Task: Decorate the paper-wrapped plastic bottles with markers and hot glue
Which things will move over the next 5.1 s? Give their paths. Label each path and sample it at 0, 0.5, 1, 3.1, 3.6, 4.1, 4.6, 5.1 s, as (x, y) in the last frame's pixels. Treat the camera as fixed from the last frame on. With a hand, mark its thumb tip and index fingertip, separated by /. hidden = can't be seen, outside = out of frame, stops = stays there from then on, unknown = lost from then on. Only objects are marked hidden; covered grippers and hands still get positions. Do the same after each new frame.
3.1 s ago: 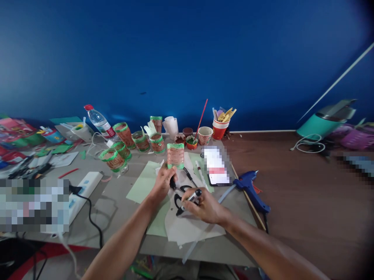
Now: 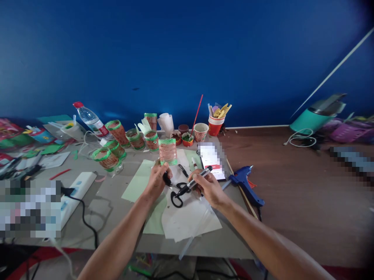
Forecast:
black and white marker: (195, 180) (197, 180) (198, 169) (186, 197) (182, 205) (187, 203) (193, 181) (192, 178)
right hand: (192, 173)/(190, 182) (193, 172)/(191, 181) (200, 169)/(195, 165) (178, 204)/(178, 206) (176, 211)/(175, 211) (178, 211)/(179, 212) (192, 178)/(186, 181) (192, 177)/(183, 175)

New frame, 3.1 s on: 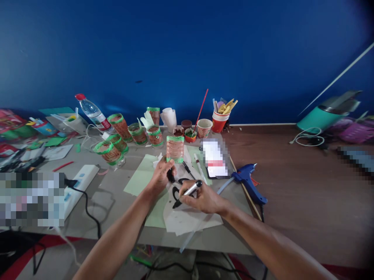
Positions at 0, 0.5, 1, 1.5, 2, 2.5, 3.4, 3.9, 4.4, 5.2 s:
paper-wrapped bottle cup with green rims: hidden (175, 149) (175, 149) (173, 148) (167, 146) (165, 144) (167, 146) (173, 149) (177, 151) (178, 152)
black and white marker: (188, 193) (184, 200) (188, 198) (196, 177) (194, 174) (192, 185) (200, 178) stops
right hand: (180, 199)/(179, 201) (178, 206)/(177, 206) (180, 206)/(181, 207) (195, 174)/(189, 176) (195, 172)/(186, 171) (189, 187)/(184, 185) (197, 181)/(191, 173) (198, 181)/(193, 168) (195, 184)/(191, 173) (197, 183)/(192, 172)

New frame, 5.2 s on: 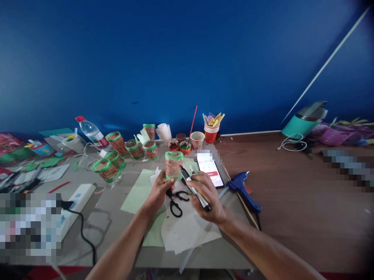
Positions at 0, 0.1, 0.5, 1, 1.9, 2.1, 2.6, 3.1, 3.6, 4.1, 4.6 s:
paper-wrapped bottle cup with green rims: (174, 166) (174, 166) (174, 166) (174, 166) (169, 162) (169, 162) (161, 158) (152, 155) (149, 155) (153, 156) (147, 156)
black and white marker: (196, 191) (196, 191) (196, 190) (196, 190) (191, 194) (191, 194) (197, 186) (200, 180) (197, 181) (190, 190) (182, 202)
black marker cap: (169, 192) (169, 192) (170, 192) (170, 193) (168, 189) (168, 189) (163, 185) (156, 183) stops
left hand: (175, 179)/(174, 174) (175, 179)/(175, 175) (176, 179)/(175, 175) (177, 179)/(175, 175) (169, 175)/(171, 179) (168, 174)/(170, 177) (160, 170)/(162, 177) (148, 166)/(158, 168) (145, 166)/(155, 166) (149, 166)/(159, 168) (140, 164)/(155, 166)
right hand: (192, 195)/(187, 184) (192, 195)/(187, 184) (192, 195)/(187, 184) (193, 194)/(187, 183) (190, 199)/(182, 189) (189, 199)/(182, 188) (193, 191)/(191, 177) (196, 185)/(195, 172) (193, 187)/(191, 174) (187, 197)/(182, 185) (181, 220)/(174, 201)

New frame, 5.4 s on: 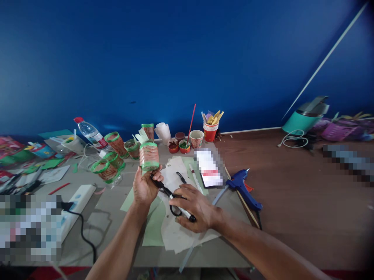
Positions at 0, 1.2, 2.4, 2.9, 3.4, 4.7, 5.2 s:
paper-wrapped bottle cup with green rims: (149, 157) (154, 158) (165, 160) (165, 160) (159, 159) (185, 173) (177, 177)
black and white marker: (177, 204) (175, 202) (177, 206) (177, 203) (184, 191) (198, 171) (194, 173)
black marker cap: (158, 184) (162, 185) (165, 187) (166, 185) (176, 170) (201, 155) (198, 156)
left hand: (141, 165)/(155, 166) (145, 166)/(161, 167) (156, 168)/(169, 174) (156, 168)/(169, 174) (159, 168)/(162, 163) (181, 191)/(177, 168) (179, 187)/(176, 168)
right hand: (177, 221)/(170, 205) (176, 213)/(168, 203) (173, 208)/(171, 206) (173, 207)/(171, 204) (175, 212)/(173, 188) (185, 186)/(194, 161) (183, 191)/(190, 164)

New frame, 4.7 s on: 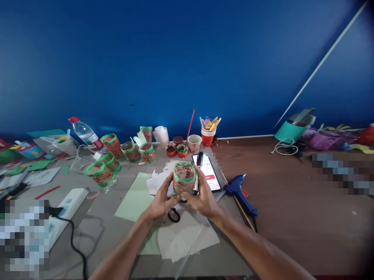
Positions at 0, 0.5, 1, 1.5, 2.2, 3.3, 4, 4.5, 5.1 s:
paper-wrapped bottle cup with green rims: (184, 177) (176, 181) (149, 174) (128, 168) stops
black and white marker: (197, 176) (192, 178) (189, 182) (177, 189) (178, 183) (180, 176) stops
black marker cap: (200, 159) (196, 161) (192, 163) (171, 173) (169, 174) (175, 169) stops
right hand: (183, 191)/(193, 166) (181, 196)/(189, 169) (181, 197)/(184, 173) (176, 211)/(169, 195) (182, 193)/(175, 187) (185, 193)/(186, 196) (189, 192)/(188, 196) (189, 193)/(189, 196) (185, 190)/(180, 194)

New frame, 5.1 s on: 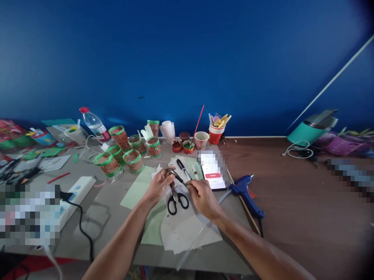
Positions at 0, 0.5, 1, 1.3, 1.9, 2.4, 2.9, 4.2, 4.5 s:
black and white marker: (185, 172) (185, 172) (185, 172) (185, 172) (186, 173) (186, 175) (189, 172) (180, 183) (180, 182)
black marker cap: (180, 164) (180, 164) (180, 164) (180, 164) (180, 164) (180, 166) (174, 170) (170, 173) (170, 173)
thin pen with black cap: (183, 182) (181, 187) (179, 188) (179, 188) (174, 194) (178, 200) stops
left hand: (176, 175)/(176, 171) (171, 171)/(169, 174) (166, 170)/(167, 173) (165, 170)/(166, 172) (166, 169)/(169, 164) (177, 178)/(176, 169) (167, 169)/(167, 165) (174, 176)/(175, 173) (175, 175)/(176, 173)
right hand: (190, 185)/(185, 189) (184, 193)/(179, 191) (181, 195)/(179, 197) (182, 193)/(182, 198) (190, 182)/(186, 180) (193, 184)/(189, 178) (204, 172)/(202, 171) (182, 190)/(184, 196) (184, 190)/(183, 193)

